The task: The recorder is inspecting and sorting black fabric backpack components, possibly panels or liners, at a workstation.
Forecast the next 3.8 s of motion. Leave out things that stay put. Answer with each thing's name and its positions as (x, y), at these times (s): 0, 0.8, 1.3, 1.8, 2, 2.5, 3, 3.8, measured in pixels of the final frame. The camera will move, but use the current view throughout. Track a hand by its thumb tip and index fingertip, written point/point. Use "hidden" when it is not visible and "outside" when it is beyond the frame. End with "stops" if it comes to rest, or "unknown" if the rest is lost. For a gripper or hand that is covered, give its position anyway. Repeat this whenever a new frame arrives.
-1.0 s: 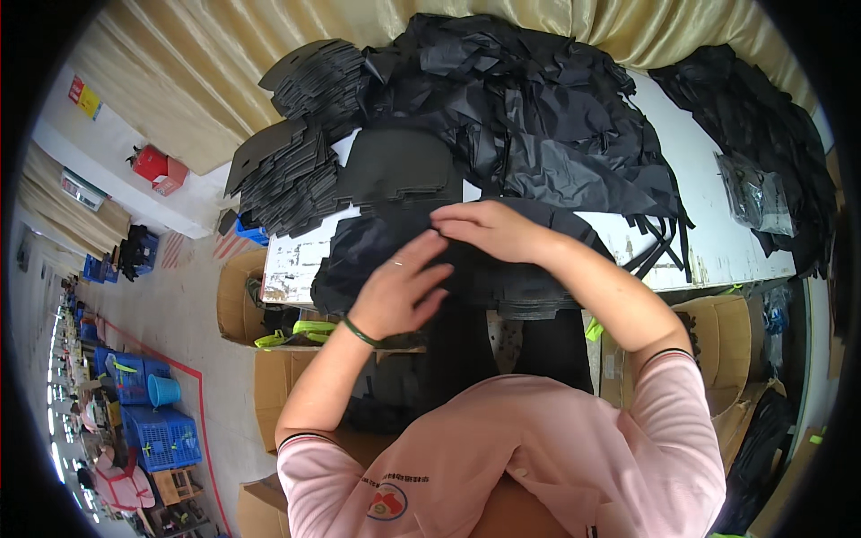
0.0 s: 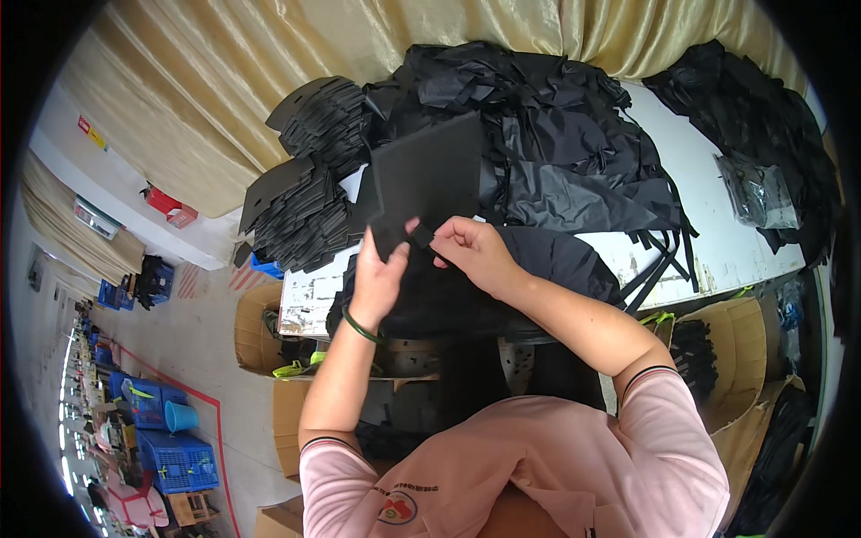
dark gray slotted foam panel: (426, 178) (490, 250) (542, 275) stops
black webbing strap: (422, 237) (391, 269) (493, 296) (486, 294) (486, 292) (496, 298) stops
black fabric liner piece: (585, 196) (585, 196) (585, 196) (585, 196) (585, 196) (585, 196) (603, 194) (527, 164)
left hand: (403, 246)/(401, 218) (294, 260)/(284, 239) (366, 315)/(380, 317) (514, 295)/(524, 287) (517, 299)/(521, 289) (520, 326)/(541, 331) (531, 365)/(548, 305) (470, 218)/(475, 209)
right hand: (434, 245)/(434, 249) (545, 250)/(540, 235) (580, 269)/(584, 252) (581, 269)/(581, 251) (579, 269)/(582, 248) (583, 275)/(589, 250) (553, 187)/(556, 159) (520, 151)/(516, 142)

